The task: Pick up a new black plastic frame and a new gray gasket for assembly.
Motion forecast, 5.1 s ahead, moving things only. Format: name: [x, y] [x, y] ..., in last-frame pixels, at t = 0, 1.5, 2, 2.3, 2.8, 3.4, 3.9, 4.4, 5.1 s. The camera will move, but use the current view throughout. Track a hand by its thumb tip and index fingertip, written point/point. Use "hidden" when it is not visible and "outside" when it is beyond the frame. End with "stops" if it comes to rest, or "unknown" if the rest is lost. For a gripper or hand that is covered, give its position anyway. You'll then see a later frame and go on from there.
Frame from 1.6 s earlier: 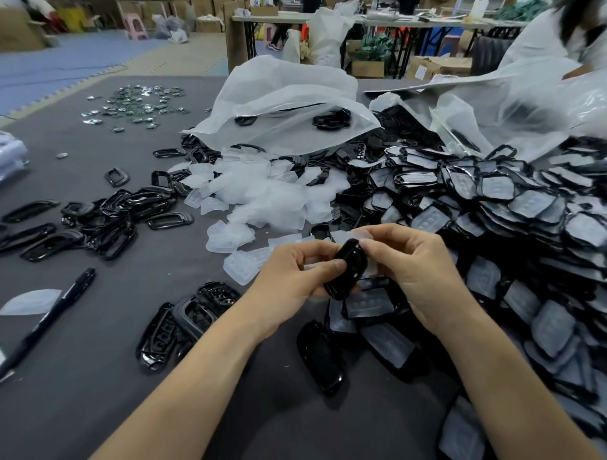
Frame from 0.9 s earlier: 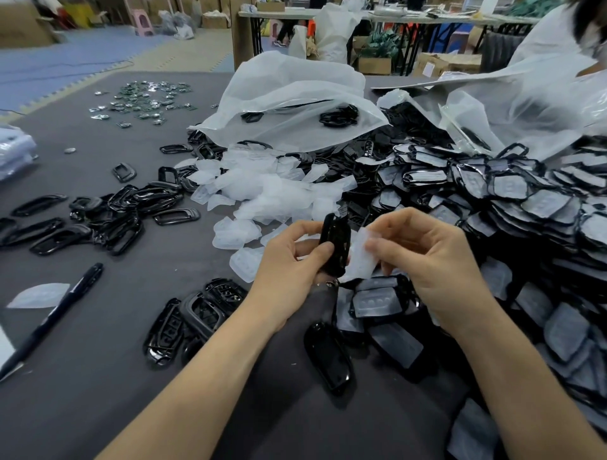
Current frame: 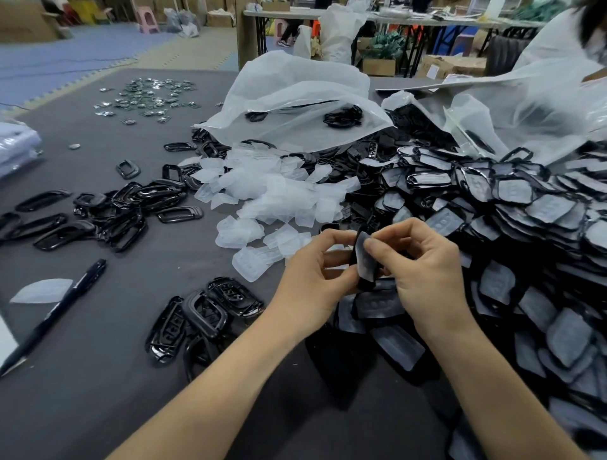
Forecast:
black plastic key-fob frame: [361, 258] [359, 269] [365, 265] [356, 273] [367, 274] [368, 249] [371, 244] [366, 239] [379, 233]
translucent gray gasket: [365, 258] [361, 270] [366, 265] [357, 277] hidden hidden hidden hidden hidden
left hand: [368, 261]/[368, 244] [358, 257]/[372, 252] [355, 258]/[377, 247] [354, 248]/[359, 262] [378, 278]/[390, 238] [347, 243]/[369, 239] [351, 247]/[369, 224] [342, 241]/[351, 212] [362, 245]/[369, 218]
right hand: [362, 239]/[373, 241] [364, 244]/[362, 243] [369, 241]/[369, 240] [358, 247]/[357, 252] [386, 240]/[381, 240] [387, 232]/[374, 239] [394, 231]/[389, 244] [395, 237]/[382, 240] [409, 221]/[404, 229]

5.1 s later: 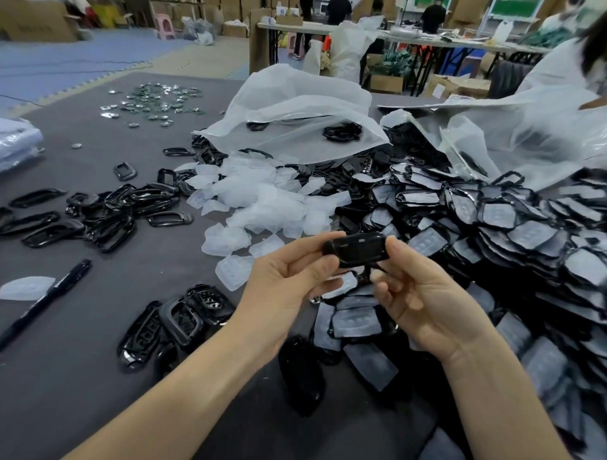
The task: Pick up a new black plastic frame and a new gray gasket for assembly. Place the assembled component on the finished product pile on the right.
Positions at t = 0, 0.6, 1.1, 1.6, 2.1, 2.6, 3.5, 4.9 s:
black plastic key-fob frame: [358, 249] [436, 258] [539, 224] stops
translucent gray gasket: hidden [435, 261] [537, 224] stops
black plastic key-fob frame: [170, 219] [170, 219] [170, 219] [170, 219] [170, 219] [204, 228] [285, 249] [282, 243]
left hand: [337, 262]/[346, 236] [340, 271]/[352, 243] [292, 277]/[296, 259] [289, 247]/[295, 234] [238, 223]/[249, 198] [184, 239]/[191, 215] [283, 243]/[297, 227] [286, 241]/[297, 245]
right hand: [387, 240]/[382, 247] [436, 242]/[440, 235] [543, 205]/[542, 204] [365, 233]/[351, 226] [324, 236]/[320, 235] [279, 281]/[288, 285] [308, 281]/[316, 276] [361, 219]/[346, 225]

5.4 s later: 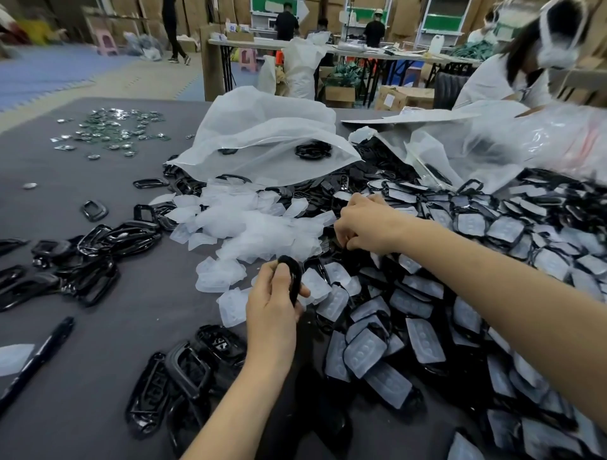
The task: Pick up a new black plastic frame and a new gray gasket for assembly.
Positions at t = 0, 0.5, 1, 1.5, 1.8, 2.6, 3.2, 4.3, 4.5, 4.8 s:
black plastic key-fob frame: [289, 278] [300, 273] [333, 265] [329, 263] [317, 256] [320, 263] [324, 282] [345, 279] [344, 278] [338, 281]
black plastic button insert: hidden [357, 252] [360, 266] [363, 264] [358, 260] [365, 263] [350, 270] [344, 279] [342, 278] [336, 281]
left hand: [280, 263]/[298, 274] [301, 260]/[307, 228] [344, 277]/[332, 229] [344, 276]/[329, 232] [333, 266]/[312, 228] [336, 271]/[314, 234] [318, 259]/[329, 269] [332, 283]/[335, 284] [328, 282]/[329, 279] [324, 280]/[323, 281]
right hand: [344, 243]/[340, 245] [350, 255]/[355, 246] [343, 266]/[359, 258] [351, 266]/[359, 256] [348, 266]/[358, 256] [354, 270]/[371, 263] [348, 276]/[340, 269] [348, 279]/[335, 270] [343, 276]/[339, 271] [337, 277]/[334, 269]

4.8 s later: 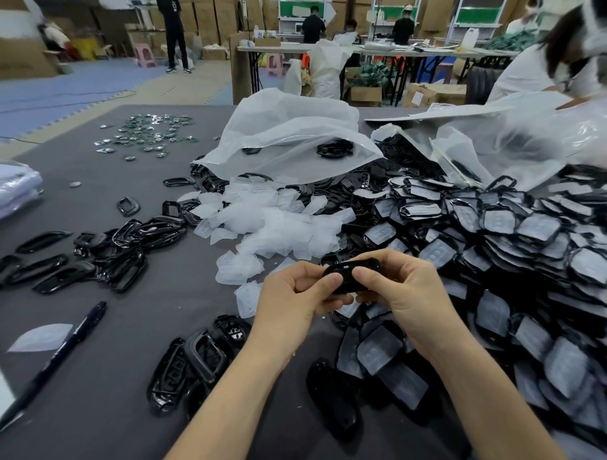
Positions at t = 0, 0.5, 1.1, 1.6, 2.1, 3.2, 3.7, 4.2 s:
black plastic key-fob frame: [351, 275] [346, 272] [246, 251] [267, 257] [271, 263] [323, 272] stops
black plastic button insert: [351, 276] [346, 273] [246, 251] [267, 257] [271, 263] [323, 272] stops
left hand: [338, 275]/[337, 275] [347, 274]/[351, 260] [243, 245]/[242, 239] [263, 251]/[266, 248] [270, 259]/[277, 251] [325, 263]/[341, 264] [320, 263]/[331, 260] [323, 261]/[337, 258]
right hand: [351, 272]/[348, 264] [349, 274]/[353, 273] [317, 267]/[305, 257] [304, 283]/[297, 269] [324, 254]/[317, 253] [341, 261]/[351, 251] [360, 256]/[361, 255] [338, 257]/[337, 266]

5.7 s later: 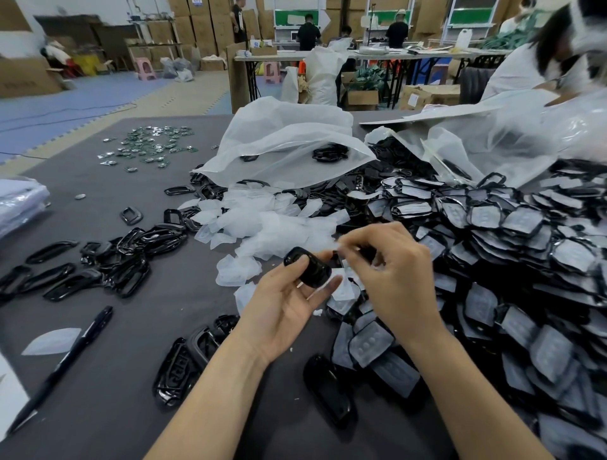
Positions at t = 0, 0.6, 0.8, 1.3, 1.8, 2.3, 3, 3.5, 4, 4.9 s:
black plastic key-fob frame: [307, 267] [319, 276] [319, 276] [317, 273] [318, 272] [316, 269] [315, 270] [318, 269] [316, 263] [330, 272]
black plastic button insert: [307, 267] [319, 276] [319, 276] [317, 273] [318, 272] [316, 269] [315, 270] [318, 269] [316, 263] hidden
translucent gray gasket: hidden [373, 227] [369, 229] [355, 235] [353, 236] [367, 241] [357, 262] [349, 255] [331, 253] [332, 269]
left hand: [312, 257]/[328, 256] [327, 267]/[341, 257] [328, 269]/[341, 258] [325, 266]/[337, 255] [324, 271]/[338, 257] [321, 270]/[336, 252] [321, 269]/[333, 256] [322, 271]/[331, 255] [315, 265]/[312, 256] [333, 265]/[332, 260]
right hand: [341, 247]/[341, 246] [374, 224]/[389, 224] [367, 229]/[377, 210] [364, 228]/[363, 224] [366, 228]/[362, 231] [353, 239]/[355, 227] [354, 239]/[358, 232] [360, 260]/[346, 246] [347, 245]/[343, 241] [341, 257]/[340, 255]

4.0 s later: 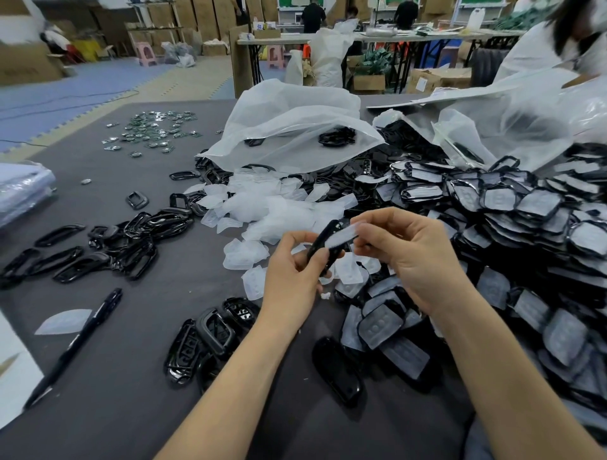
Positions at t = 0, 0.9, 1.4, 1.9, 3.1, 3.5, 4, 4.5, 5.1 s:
black plastic key-fob frame: [325, 247] [339, 256] [341, 256] [340, 258] [340, 258] [345, 256] [345, 259] [343, 262] [350, 245]
translucent gray gasket: [341, 236] [341, 253] [343, 252] [341, 257] [341, 258] [346, 255] [346, 259] [343, 262] hidden
left hand: [324, 249]/[321, 240] [343, 249]/[341, 243] [339, 252]/[345, 242] [329, 241]/[345, 240] [328, 249]/[332, 249] [330, 248]/[342, 240] [330, 247]/[346, 244] [333, 252]/[342, 250] [342, 249]/[358, 231]
right hand: [358, 228]/[354, 224] [351, 241]/[350, 238] [354, 250]/[361, 222] [350, 258]/[350, 244] [348, 242]/[348, 243] [355, 238]/[352, 239] [355, 234]/[354, 241] [348, 240]/[347, 241] [360, 229]/[359, 236]

